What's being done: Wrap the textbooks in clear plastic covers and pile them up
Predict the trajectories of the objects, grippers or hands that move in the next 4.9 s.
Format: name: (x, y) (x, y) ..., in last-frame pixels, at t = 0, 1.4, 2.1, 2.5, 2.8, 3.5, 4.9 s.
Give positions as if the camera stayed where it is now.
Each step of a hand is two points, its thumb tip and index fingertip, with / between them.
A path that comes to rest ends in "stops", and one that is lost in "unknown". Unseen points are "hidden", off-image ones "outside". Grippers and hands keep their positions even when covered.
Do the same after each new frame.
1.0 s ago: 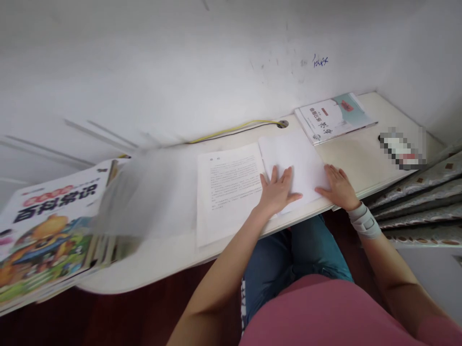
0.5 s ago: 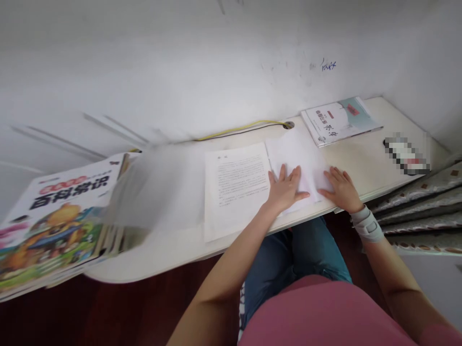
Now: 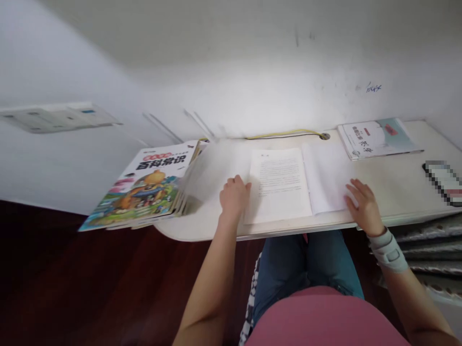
pink world history textbook: (303, 183) (319, 190) (321, 189) (321, 187) (325, 182) (321, 181) (314, 186)
clear plastic book cover: (292, 185) (278, 192) (283, 190) (285, 188) (289, 185) (291, 183) (288, 188)
left hand: (251, 183)/(244, 179) (240, 192)/(244, 185) (292, 202)/(290, 191) (296, 204)/(294, 192) (303, 201)/(299, 189) (340, 213)/(335, 195) (261, 204)/(253, 191)
right hand: (345, 197)/(343, 187) (338, 185)/(334, 179) (352, 184)/(349, 174) (349, 185)/(347, 175) (355, 182)/(353, 172) (338, 219)/(348, 197) (277, 215)/(270, 207)

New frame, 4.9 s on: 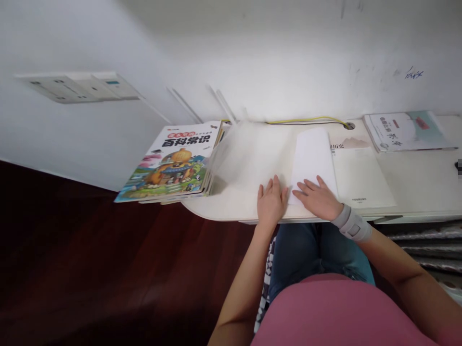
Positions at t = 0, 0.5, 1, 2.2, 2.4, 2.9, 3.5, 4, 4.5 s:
pink world history textbook: (341, 175) (338, 176) (338, 176) (333, 180) (333, 179) (334, 177) (330, 176) (329, 176) (326, 177)
clear plastic book cover: (310, 176) (310, 177) (311, 177) (306, 178) (307, 177) (320, 178) stops
left hand: (286, 189)/(277, 176) (287, 191)/(282, 177) (294, 195)/(293, 189) (301, 202)/(301, 190) (301, 202)/(301, 190) (304, 194)/(303, 184) (326, 194)/(311, 179) (327, 191)/(319, 176) (331, 198)/(318, 180)
right hand: (302, 200)/(293, 192) (289, 230)/(289, 201) (315, 182)/(310, 172) (289, 155)/(285, 142) (288, 157)/(282, 145) (334, 180)/(334, 166) (338, 187)/(337, 172) stops

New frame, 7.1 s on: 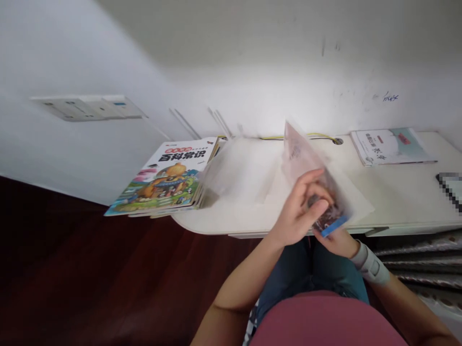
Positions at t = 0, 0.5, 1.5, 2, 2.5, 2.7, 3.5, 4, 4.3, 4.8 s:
pink world history textbook: (323, 183) (327, 193) (326, 195) (318, 195) (317, 190) stops
clear plastic book cover: (318, 178) (327, 193) (326, 193) (318, 193) (318, 188) stops
left hand: (320, 202)/(317, 172) (315, 195)/(302, 179) (304, 155)/(302, 158) (286, 160)/(287, 157) (314, 173)/(310, 164) (314, 172)/(311, 163) (307, 194)/(302, 182) (312, 191)/(305, 178) (305, 194)/(298, 181) (280, 161)/(277, 155)
right hand: (314, 230)/(307, 215) (367, 201)/(365, 194) (368, 174)/(369, 178) (355, 168)/(351, 167) (343, 159)/(341, 158) (319, 167)/(318, 163) (335, 197)/(337, 184) (341, 181)/(340, 173) (321, 185)/(321, 174) (339, 158)/(342, 153)

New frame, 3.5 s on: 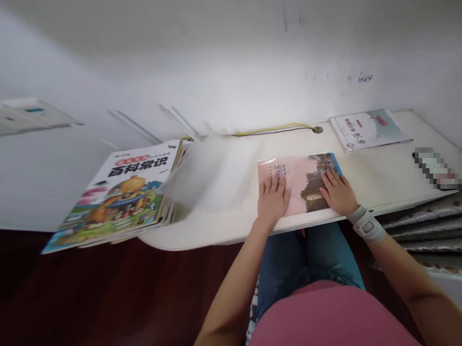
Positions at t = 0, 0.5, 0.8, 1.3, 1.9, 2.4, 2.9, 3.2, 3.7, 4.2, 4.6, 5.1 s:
left hand: (291, 190)/(285, 177) (296, 186)/(288, 173) (289, 190)/(281, 177) (258, 158)/(255, 151) (261, 148)/(262, 148) (261, 158)/(266, 154) (267, 165)/(268, 162) (266, 159)/(262, 161) (266, 159)/(265, 163) (262, 162)/(264, 164) (266, 162)/(262, 162) (266, 163)/(262, 163)
right hand: (320, 189)/(321, 175) (324, 172)/(323, 163) (305, 178)/(304, 167) (321, 148)/(323, 142) (330, 145)/(332, 140) (330, 145)/(333, 140) (330, 145)/(333, 140) (330, 145)/(333, 140) (307, 161)/(306, 153) (270, 229)/(265, 216) (254, 247)/(251, 228) (261, 237)/(254, 216)

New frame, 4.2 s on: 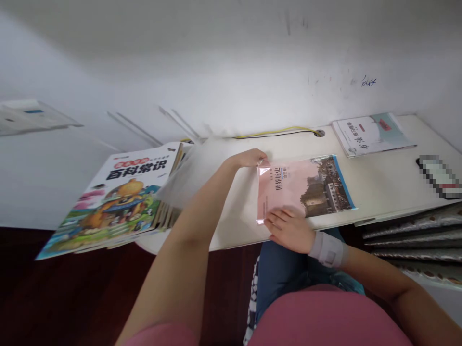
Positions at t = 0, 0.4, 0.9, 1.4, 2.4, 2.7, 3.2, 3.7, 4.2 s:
left hand: (263, 166)/(264, 168) (267, 166)/(263, 166) (267, 167)/(262, 168) (264, 165)/(269, 168) (303, 198)/(297, 181) (284, 190)/(276, 178) (261, 179)/(260, 179) (260, 158)/(259, 160) (261, 161)/(261, 158)
right hand: (270, 237)/(264, 223) (253, 255)/(250, 235) (260, 245)/(253, 223) (288, 160)/(288, 155) (286, 161)/(286, 154) (322, 175)/(324, 163) (335, 170)/(337, 170) (331, 147)/(331, 147) (328, 148)/(327, 145)

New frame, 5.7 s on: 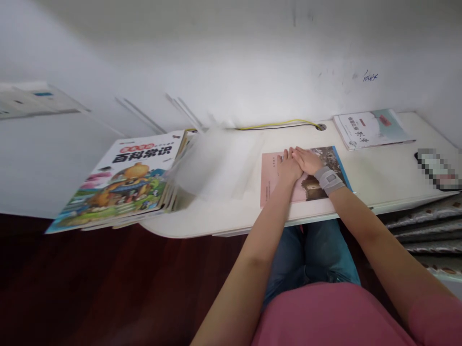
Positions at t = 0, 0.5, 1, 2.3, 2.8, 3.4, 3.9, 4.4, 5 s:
left hand: (299, 162)/(296, 150) (288, 160)/(283, 152) (286, 163)/(283, 155) (289, 164)/(286, 155) (274, 158)/(270, 159) (261, 152)/(253, 146) (266, 150)/(267, 147) (263, 149)/(266, 151) (289, 148)/(291, 153)
right hand: (293, 156)/(291, 151) (308, 157)/(309, 147) (320, 159)/(322, 149) (290, 168)/(290, 156) (299, 157)/(297, 156) (299, 157)/(297, 156) (300, 155)/(297, 151) (303, 148)/(302, 153) (305, 149)/(304, 152)

